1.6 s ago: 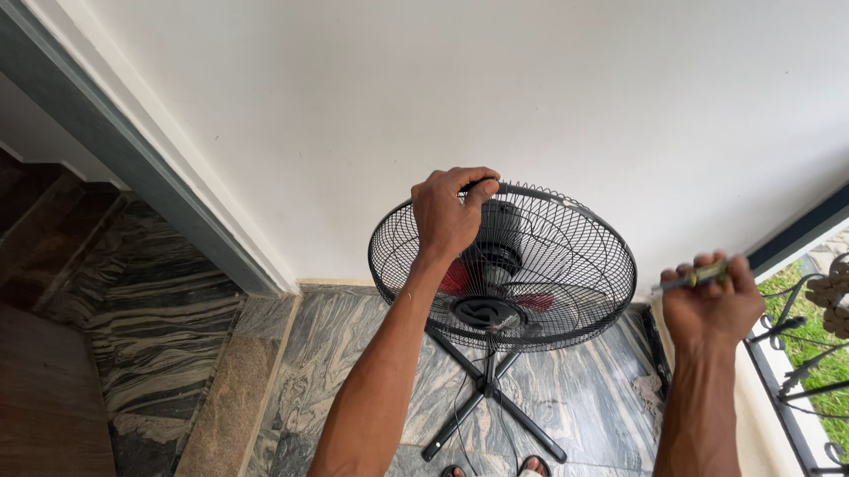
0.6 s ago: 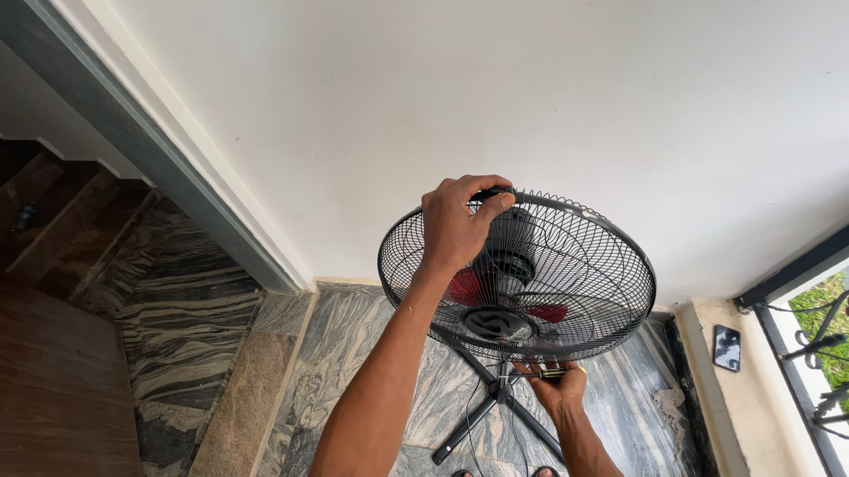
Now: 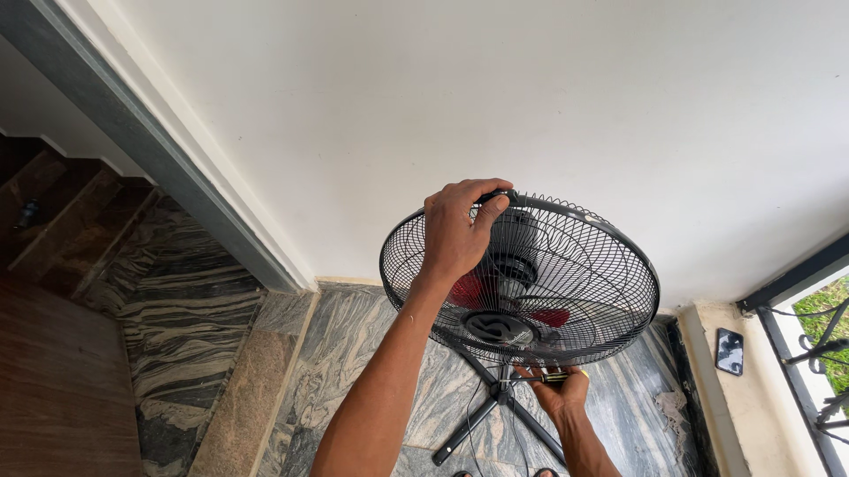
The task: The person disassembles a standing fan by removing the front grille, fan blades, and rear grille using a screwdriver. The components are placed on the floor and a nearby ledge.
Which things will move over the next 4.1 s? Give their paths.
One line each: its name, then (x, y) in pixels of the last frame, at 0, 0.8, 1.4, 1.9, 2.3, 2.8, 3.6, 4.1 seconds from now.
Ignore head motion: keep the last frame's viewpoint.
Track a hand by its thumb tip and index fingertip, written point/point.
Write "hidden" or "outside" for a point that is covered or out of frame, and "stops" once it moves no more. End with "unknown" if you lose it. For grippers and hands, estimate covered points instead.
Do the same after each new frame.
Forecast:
yellow and black screwdriver: (544, 378) (548, 379) (590, 387) (768, 429) outside hidden hidden hidden
black wire front fan grille: (508, 301) (509, 302) (512, 295) (480, 270) stops
black standing fan with rear grille: (512, 265) (512, 265) (518, 259) (486, 252) stops
left hand: (508, 199)/(507, 191) (374, 292)/(374, 293) (429, 333)/(458, 334) (487, 355)/(507, 363) outside outside outside outside
right hand: (565, 369)/(549, 350) (569, 371)/(554, 352) (610, 365)/(593, 356) (782, 420)/(769, 411) outside unknown

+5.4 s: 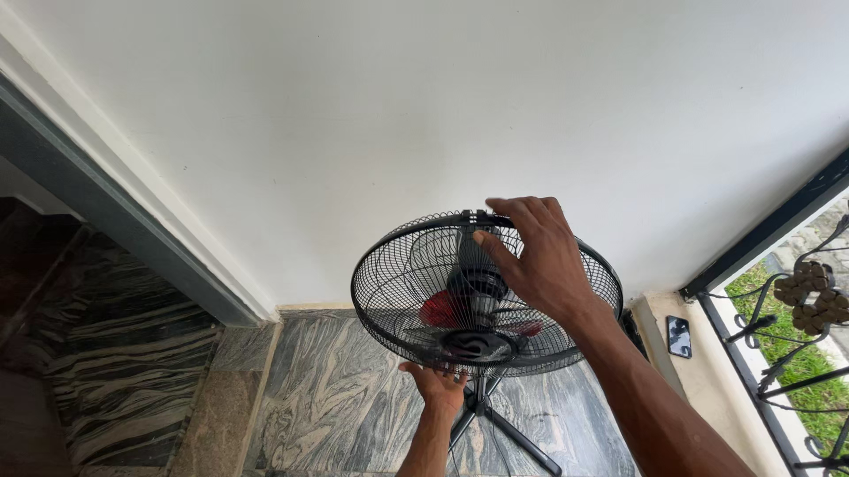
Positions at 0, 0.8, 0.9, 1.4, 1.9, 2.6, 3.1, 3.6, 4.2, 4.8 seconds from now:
black wire front fan grille: (480, 318) (480, 329) (480, 334) (482, 342) (510, 372) outside outside outside outside outside
black standing fan with rear grille: (478, 282) (475, 294) (475, 299) (481, 261) stops
left hand: (399, 368)/(431, 354) (412, 361)/(435, 345) (411, 361)/(437, 344) (414, 362)/(438, 346) (434, 364)/(448, 367) (565, 450)/(592, 447) outside (656, 466)/(658, 423) (661, 432)/(672, 421) (676, 446)/(682, 420)
right hand: (477, 237)/(492, 204) (468, 247)/(480, 229) (467, 256)/(480, 234) (471, 279)/(483, 259) (535, 346)/(543, 321) outside outside outside outside outside

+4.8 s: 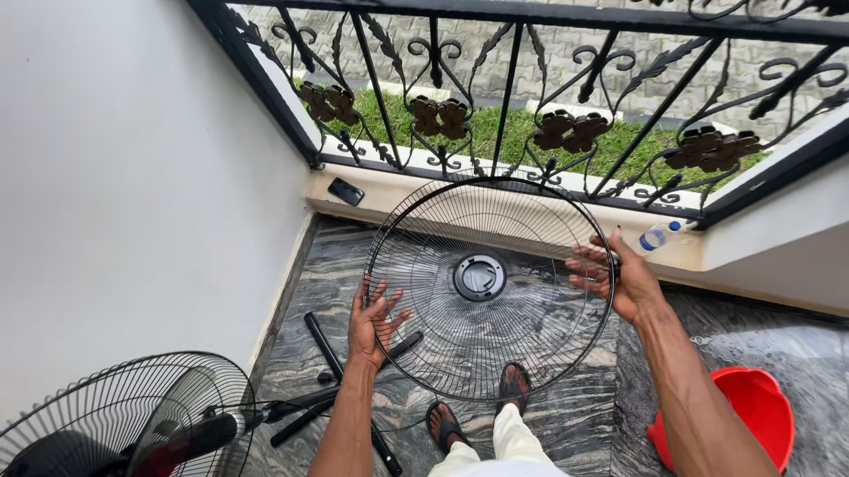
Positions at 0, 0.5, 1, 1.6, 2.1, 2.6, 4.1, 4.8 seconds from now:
black wire front fan grille: (483, 281) (508, 281) (534, 259) (536, 231) (405, 372) stops
red and clear fan blades: (159, 444) (159, 444) (159, 444) (159, 444) (159, 444) (159, 444) (159, 444) (129, 441)
black standing fan with rear grille: (106, 450) (106, 450) (106, 450) (106, 450) (106, 450) (106, 450) (106, 450) (93, 429)
left hand: (380, 300)/(368, 278) (424, 273)/(416, 265) (473, 263)/(463, 261) (538, 287)/(525, 293) (494, 334)/(493, 325) (506, 345)/(497, 336) outside outside
right hand: (611, 236)/(591, 240) (596, 294)/(592, 282) (594, 299)/(598, 291) (564, 272)/(564, 273) (588, 299)/(579, 304) (523, 331)/(518, 338) (303, 453)/(292, 450) (198, 445)/(161, 392)

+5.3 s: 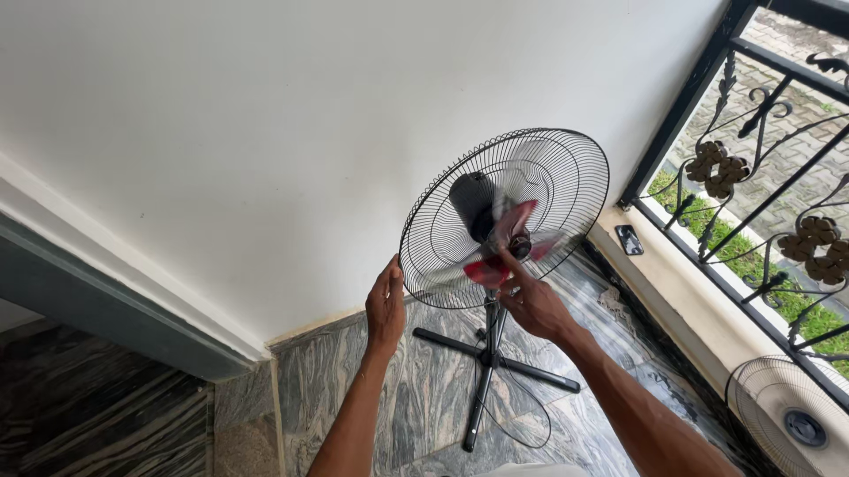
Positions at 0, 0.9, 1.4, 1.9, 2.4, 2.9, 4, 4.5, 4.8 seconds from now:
black blade locking cap: (520, 246) (520, 246) (520, 246) (520, 246) (520, 246) (526, 253) (533, 255) stops
left hand: (395, 270)/(395, 256) (412, 279)/(402, 256) (410, 281)/(399, 258) (409, 281)/(399, 257) (410, 279)/(400, 255) (457, 276)/(457, 263) (495, 264)/(493, 258) (499, 267)/(500, 261) (500, 263)/(503, 261)
right hand: (501, 296)/(506, 249) (511, 290)/(512, 249) (515, 283)/(531, 233) (512, 286)/(517, 241) (513, 286)/(514, 242) (520, 271)/(540, 259) (522, 263)/(538, 250) (526, 261)/(542, 250) (528, 259)/(543, 252)

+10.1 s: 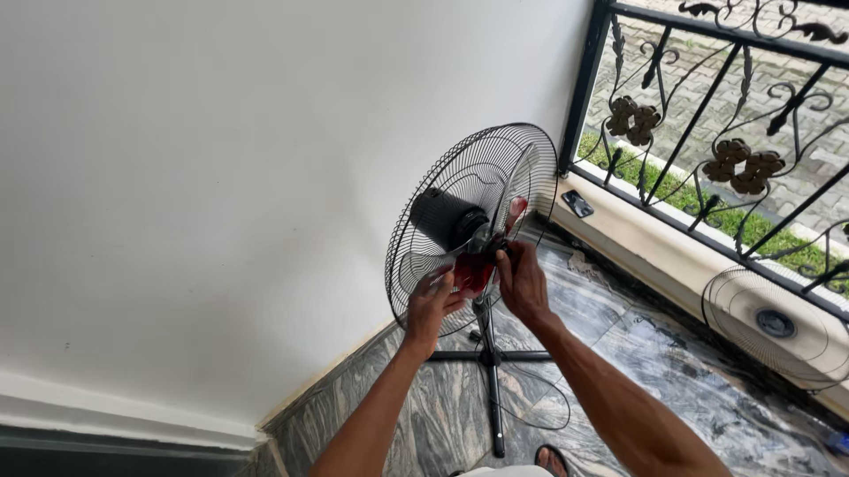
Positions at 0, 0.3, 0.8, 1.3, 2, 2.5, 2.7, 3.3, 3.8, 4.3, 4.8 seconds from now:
left hand: (450, 278)/(452, 268) (472, 285)/(457, 260) (473, 287)/(459, 260) stops
right hand: (501, 255)/(514, 248) (500, 253)/(512, 246) (504, 249)/(512, 245) (510, 246)/(516, 248) (520, 239)/(515, 253) (510, 274)/(526, 251) (508, 269)/(519, 251) (528, 251)/(515, 276) (511, 260)/(521, 259) (516, 272)/(530, 251) (524, 251)/(516, 271)

